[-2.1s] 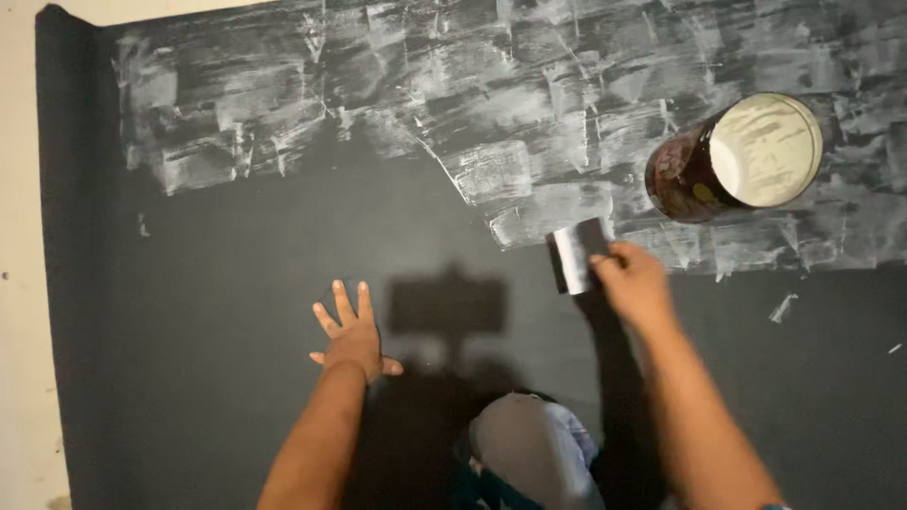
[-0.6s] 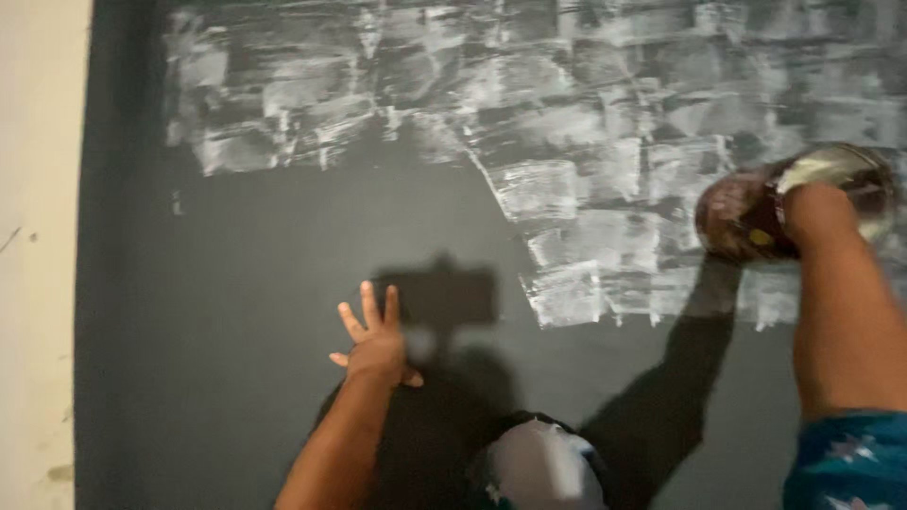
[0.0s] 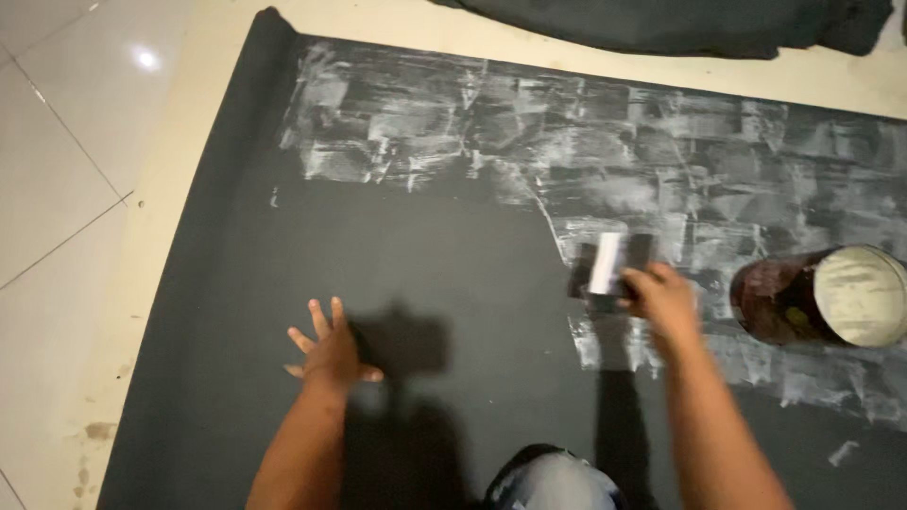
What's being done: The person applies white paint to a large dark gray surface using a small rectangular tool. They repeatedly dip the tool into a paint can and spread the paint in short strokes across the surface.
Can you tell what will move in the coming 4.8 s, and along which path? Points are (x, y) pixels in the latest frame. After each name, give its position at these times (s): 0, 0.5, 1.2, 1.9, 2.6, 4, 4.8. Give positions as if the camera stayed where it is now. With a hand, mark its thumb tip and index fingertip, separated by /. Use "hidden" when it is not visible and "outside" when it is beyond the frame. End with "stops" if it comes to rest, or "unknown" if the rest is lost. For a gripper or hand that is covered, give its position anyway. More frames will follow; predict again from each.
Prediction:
small black rectangular scraper: (621, 265) (571, 230) (583, 213) (475, 187) (849, 295) (476, 264) (836, 297)
right hand: (629, 271)/(630, 275) (566, 223)/(582, 221) (573, 217)/(585, 210) (474, 191)/(485, 181) (843, 312)/(876, 308) (469, 291)/(476, 279) (828, 299)/(860, 298)

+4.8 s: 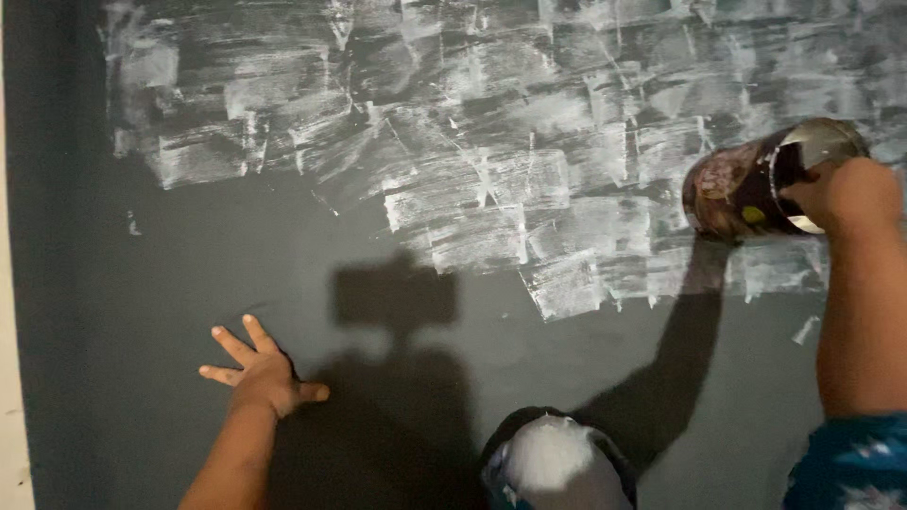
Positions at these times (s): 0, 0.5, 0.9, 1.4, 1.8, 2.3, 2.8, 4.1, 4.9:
small black rectangular scraper: (794, 173) (622, 239) (504, 284) (397, 299) (635, 269) (515, 360) (500, 384) (499, 361) (692, 360)
left hand: (331, 391)/(244, 321) (331, 390)/(247, 318) (334, 388)/(254, 312) (334, 388)/(254, 312) (332, 383)/(284, 344) (324, 497)/(287, 465) outside outside outside/(458, 495)

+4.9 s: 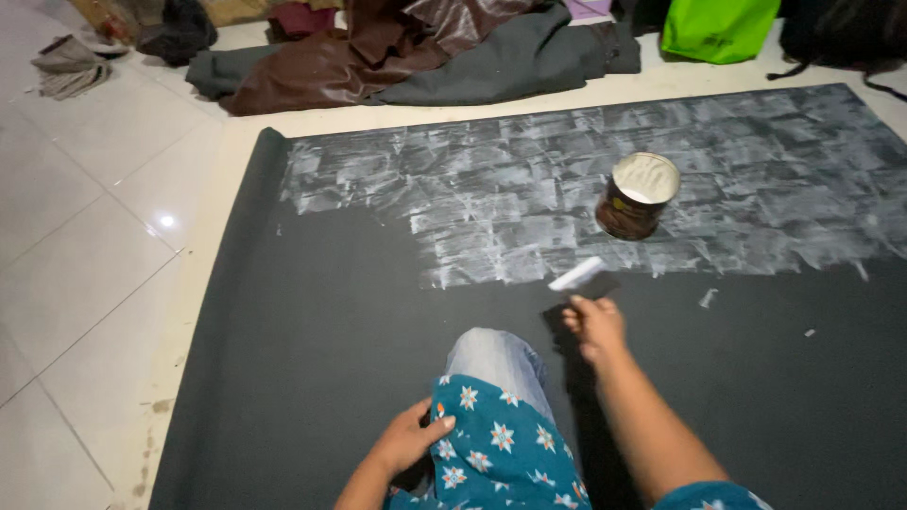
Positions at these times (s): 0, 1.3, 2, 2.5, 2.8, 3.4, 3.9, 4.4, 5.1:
small black rectangular scraper: (584, 280) (559, 235) (457, 263) (498, 231) (497, 245) (423, 248) (272, 251) (282, 201) (284, 237)
open brown paint can: (636, 195) (571, 214) (463, 236) stops
left hand: (453, 420)/(445, 397) (382, 412)/(357, 409) (308, 386)/(287, 354) (302, 397)/(272, 339) (300, 398)/(274, 342) (281, 354)/(279, 339) (298, 397)/(276, 340) stops
right hand: (568, 286)/(580, 290) (564, 239)/(569, 232) (470, 272)/(474, 263) (501, 239)/(510, 229) (497, 248)/(510, 247) (436, 241)/(438, 239) (281, 264)/(282, 260) (287, 205)/(287, 201) (300, 248)/(295, 242)

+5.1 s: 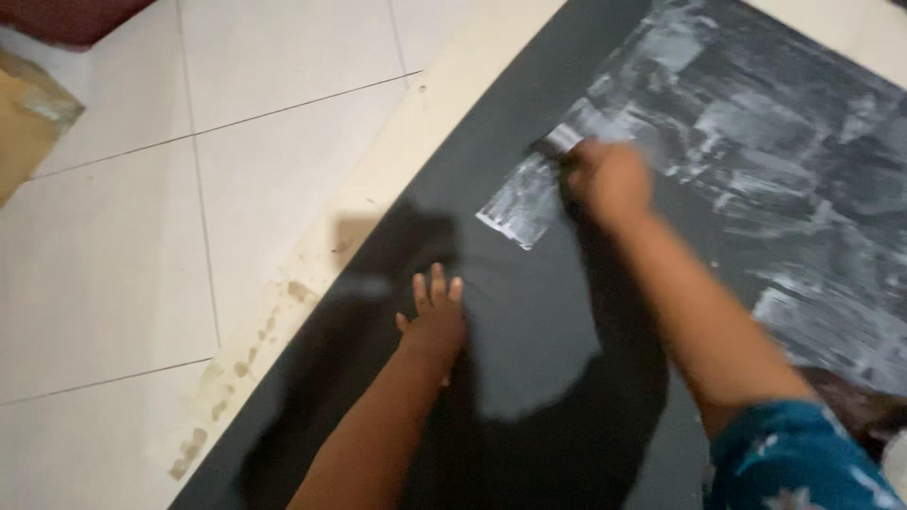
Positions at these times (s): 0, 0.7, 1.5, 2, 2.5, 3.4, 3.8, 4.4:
small black rectangular scraper: (565, 144) (897, 441) (587, 254) (556, 226) (663, 159) (624, 212) outside outside
right hand: (576, 179)/(574, 161) (900, 473)/outside (611, 253)/(618, 236) (580, 236)/(580, 217) (680, 155)/(689, 140) (632, 237)/(640, 225) outside outside

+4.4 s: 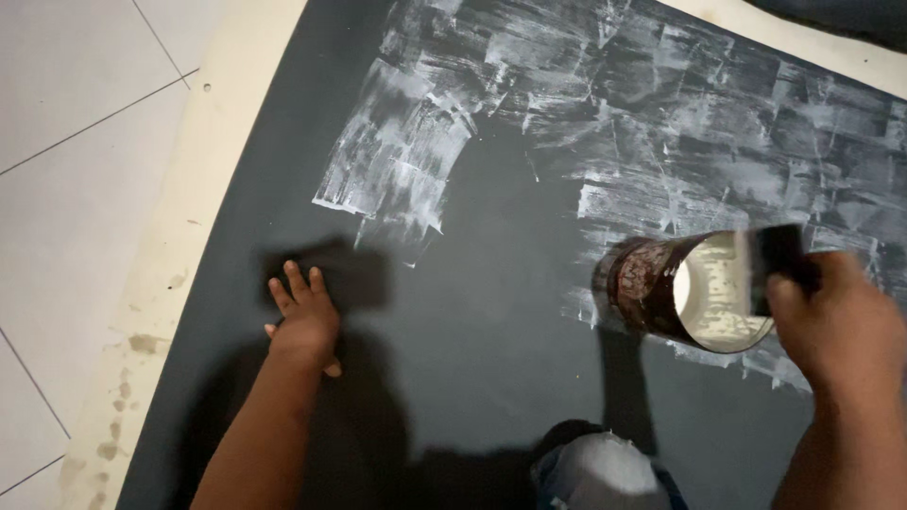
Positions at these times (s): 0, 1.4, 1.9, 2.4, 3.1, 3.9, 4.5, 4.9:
small black rectangular scraper: (771, 268) (452, 207) (754, 270) (730, 277) (561, 137) (535, 273) (550, 161) (573, 342)
right hand: (758, 288)/(789, 271) (482, 214)/(474, 206) (727, 292)/(753, 279) (728, 303)/(757, 283) (567, 148)/(566, 132) (554, 293)/(554, 279) (558, 191)/(557, 180) (573, 354)/(587, 351)

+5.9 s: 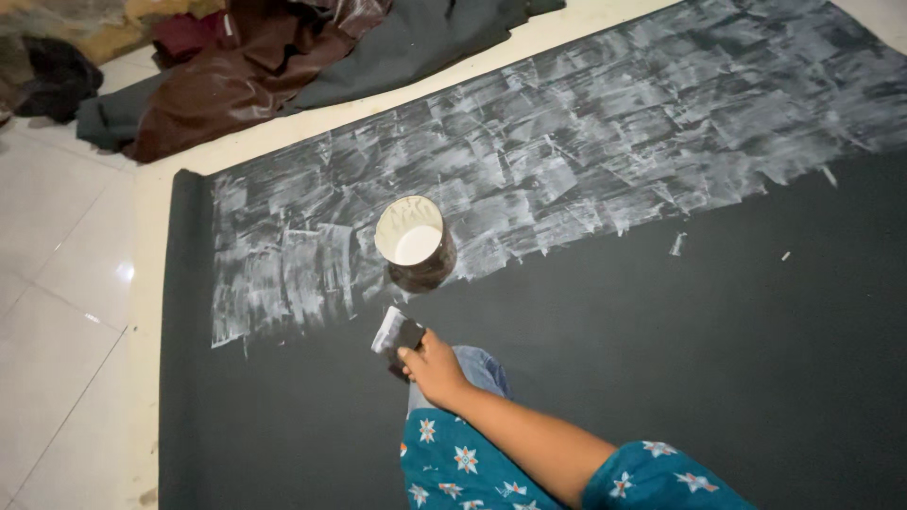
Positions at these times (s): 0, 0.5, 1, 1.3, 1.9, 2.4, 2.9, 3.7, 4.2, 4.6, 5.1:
small black rectangular scraper: (398, 334) (409, 316) (413, 313) (401, 319) (400, 325) (396, 330) (396, 330) (413, 331) (434, 223) (454, 212) (289, 385)
left hand: (298, 472)/(292, 483) (322, 481)/(314, 489) (368, 484)/(343, 478) (371, 461)/(339, 446) (403, 470)/(351, 449) (409, 467)/(346, 439) (406, 470)/(351, 445) (298, 463)/outside (317, 484)/(241, 469) (307, 506)/(247, 471) (303, 509)/(240, 478)
right hand: (400, 346)/(403, 335) (413, 330)/(417, 326) (414, 324)/(419, 316) (407, 328)/(418, 325) (408, 335)/(420, 336) (405, 341)/(421, 340) (405, 339)/(420, 338) (422, 338)/(429, 340) (443, 227)/(447, 211) (459, 224)/(477, 209) (292, 367)/(299, 363)

